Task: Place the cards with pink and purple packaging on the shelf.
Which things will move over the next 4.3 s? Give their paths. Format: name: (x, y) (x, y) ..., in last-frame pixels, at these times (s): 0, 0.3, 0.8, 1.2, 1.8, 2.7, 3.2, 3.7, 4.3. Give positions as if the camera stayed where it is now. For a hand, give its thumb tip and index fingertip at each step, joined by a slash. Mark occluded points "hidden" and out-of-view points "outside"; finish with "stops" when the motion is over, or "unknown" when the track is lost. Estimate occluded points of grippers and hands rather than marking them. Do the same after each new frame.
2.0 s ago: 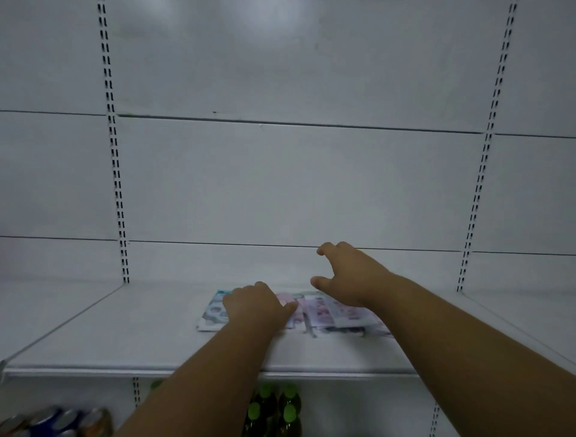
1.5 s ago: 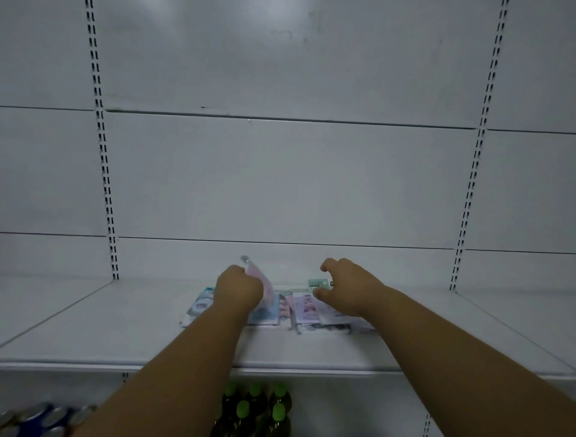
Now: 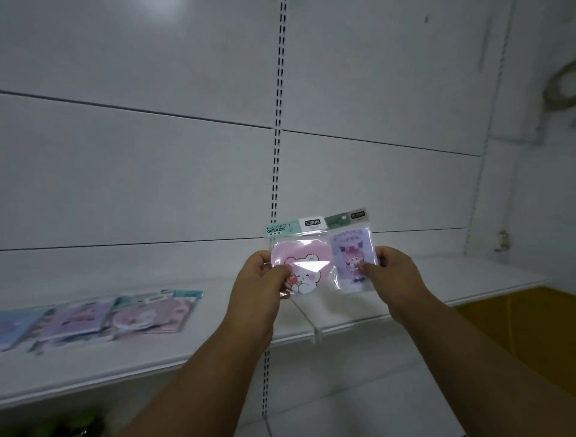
pink heart-shaped bear card: (301, 261) (335, 262) (342, 286) (341, 290) (344, 290) stops
purple cartoon girl card: (352, 254) (389, 242) (399, 237) (406, 243) (416, 262) (414, 278) stops
purple card with pink character: (79, 318) (79, 318) (79, 318) (79, 318) (79, 318) (79, 318) (79, 318) (79, 318) (86, 282)
left hand: (286, 270)/(288, 261) (331, 268)/(330, 263) (345, 281)/(342, 285) (348, 290)/(337, 282) (388, 247)/(385, 251) (366, 257)/(357, 256) (244, 320)/(230, 318) (117, 306)/(95, 306) (76, 292)/(57, 288)
right hand: (359, 263)/(358, 260) (392, 251)/(391, 249) (404, 249)/(402, 249) (406, 252)/(405, 253) (421, 264)/(422, 267) (388, 238)/(384, 225) (257, 264)/(252, 244) (135, 262)/(140, 247) (129, 279)/(144, 268)

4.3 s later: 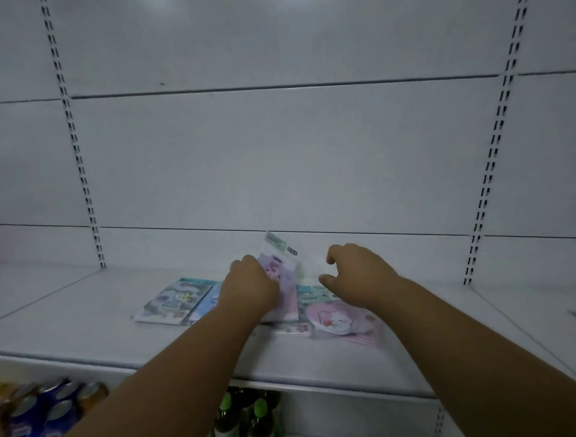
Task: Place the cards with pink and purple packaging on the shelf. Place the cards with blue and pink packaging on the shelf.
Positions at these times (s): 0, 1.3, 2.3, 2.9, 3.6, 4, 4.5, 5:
purple card with pink character: (278, 268) outside outside outside hidden hidden hidden hidden
pink heart-shaped bear card: (337, 316) outside hidden outside stops
left hand: (273, 278)/(258, 272) (553, 297)/(553, 294) outside outside outside (515, 405)/(478, 380) (301, 323)/(284, 313) (182, 294)/(173, 288)
right hand: (320, 274)/(330, 262) outside outside outside outside (548, 308)/(516, 268) (328, 258)/(330, 237) (230, 260)/(239, 244)

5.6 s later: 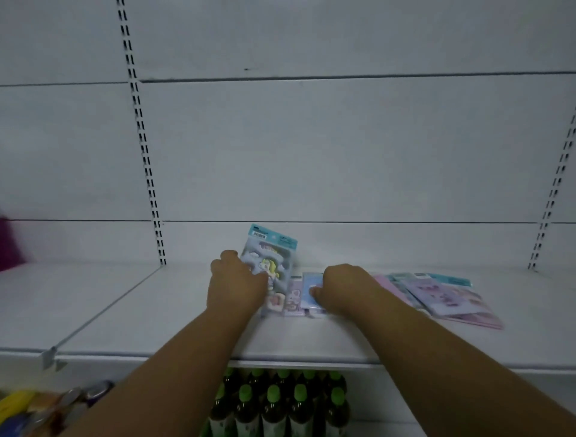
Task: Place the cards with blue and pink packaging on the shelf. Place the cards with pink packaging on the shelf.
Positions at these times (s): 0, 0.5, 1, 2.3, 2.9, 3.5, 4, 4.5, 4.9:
gray-blue mermaid card: (269, 267) (254, 260) (384, 249) outside outside outside outside outside outside
blue cartoon girl card: (312, 291) (308, 269) (452, 205) outside outside stops
left hand: (260, 273)/(239, 260) (244, 267)/(232, 258) (364, 259)/(359, 245) outside outside outside outside outside outside
right hand: (312, 286)/(328, 284) (325, 270)/(323, 268) (464, 210)/(467, 203) outside outside outside outside outside outside

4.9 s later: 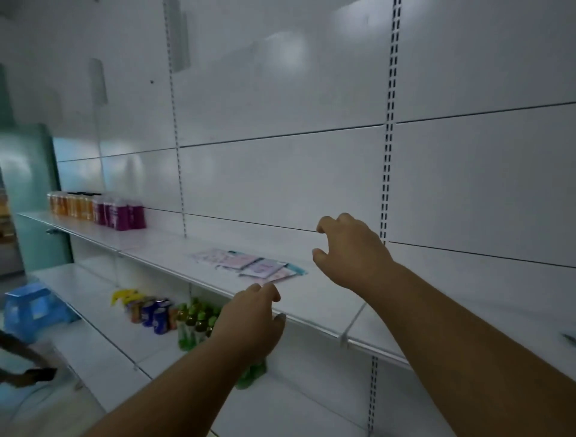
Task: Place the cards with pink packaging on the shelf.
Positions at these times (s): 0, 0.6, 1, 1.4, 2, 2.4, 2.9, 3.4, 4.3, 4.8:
purple guitar cat card: (209, 256) (209, 256) (209, 256) (209, 256) (196, 220) (186, 219) (206, 226) (328, 261) outside outside
pink cartoon girl card: (238, 260) (238, 260) (238, 260) (238, 260) (238, 260) (233, 257) (250, 239) (399, 292) outside outside
left hand: (287, 308)/(282, 290) (216, 259)/(214, 253) (216, 246)/(218, 243) (210, 252)/(208, 248) (198, 219)/(199, 219) (192, 218)/(192, 216) (215, 227)/(217, 223) (336, 262)/(340, 258) (559, 291)/(567, 286) outside
right hand: (313, 245)/(319, 226) (223, 224)/(230, 214) (215, 226)/(224, 217) (211, 230)/(223, 223) (230, 253)/(241, 253) (233, 257)/(239, 260) (251, 241)/(252, 240) (400, 296)/(398, 289) outside outside

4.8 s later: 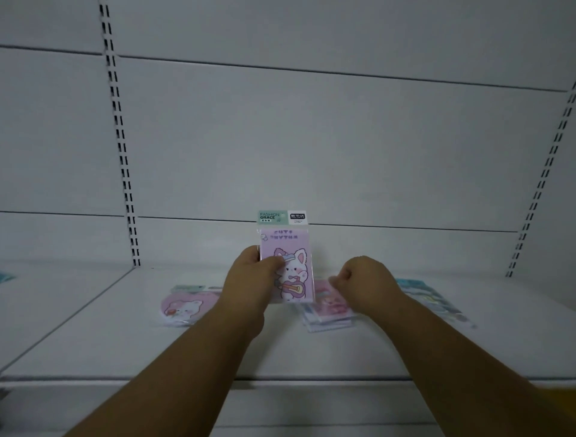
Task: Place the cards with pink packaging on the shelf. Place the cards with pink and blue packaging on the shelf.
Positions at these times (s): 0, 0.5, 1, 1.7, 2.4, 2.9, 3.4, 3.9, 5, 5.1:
purple guitar cat card: (286, 259) (322, 278) (326, 293) (311, 291) stops
pink unicorn card: outside outside outside outside outside outside outside outside (55, 290) (139, 274)
gray-blue mermaid card: outside outside outside outside outside outside outside outside (178, 290) (252, 282)
left hand: (278, 261)/(284, 253) (294, 250)/(296, 255) (292, 272)/(290, 274) (12, 288)/(1, 283) outside outside outside outside (12, 303)/(16, 291) (102, 283)/(106, 274)
right hand: (330, 277)/(344, 290) (334, 275)/(342, 286) (331, 286)/(347, 293) outside outside outside outside outside (146, 338)/(149, 329) (238, 321)/(234, 316)

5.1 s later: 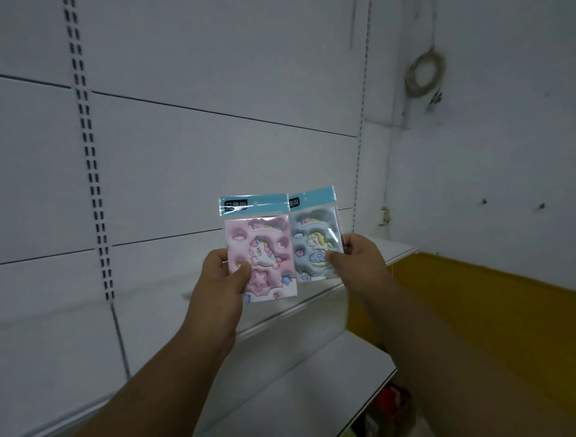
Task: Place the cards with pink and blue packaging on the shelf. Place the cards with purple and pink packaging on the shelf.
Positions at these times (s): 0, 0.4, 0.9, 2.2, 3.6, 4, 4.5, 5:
pink unicorn card: (259, 250) (320, 215) (322, 217) (323, 254) hidden hidden hidden hidden
gray-blue mermaid card: (316, 236) (354, 220) (336, 246) hidden hidden hidden hidden hidden
left hand: (244, 259)/(245, 253) (314, 222)/(314, 218) (322, 223)/(322, 220) (306, 242)/(299, 239) outside outside outside outside
right hand: (326, 249)/(327, 245) (360, 225)/(361, 223) (345, 239)/(348, 241) (337, 246)/(342, 245) outside outside outside outside

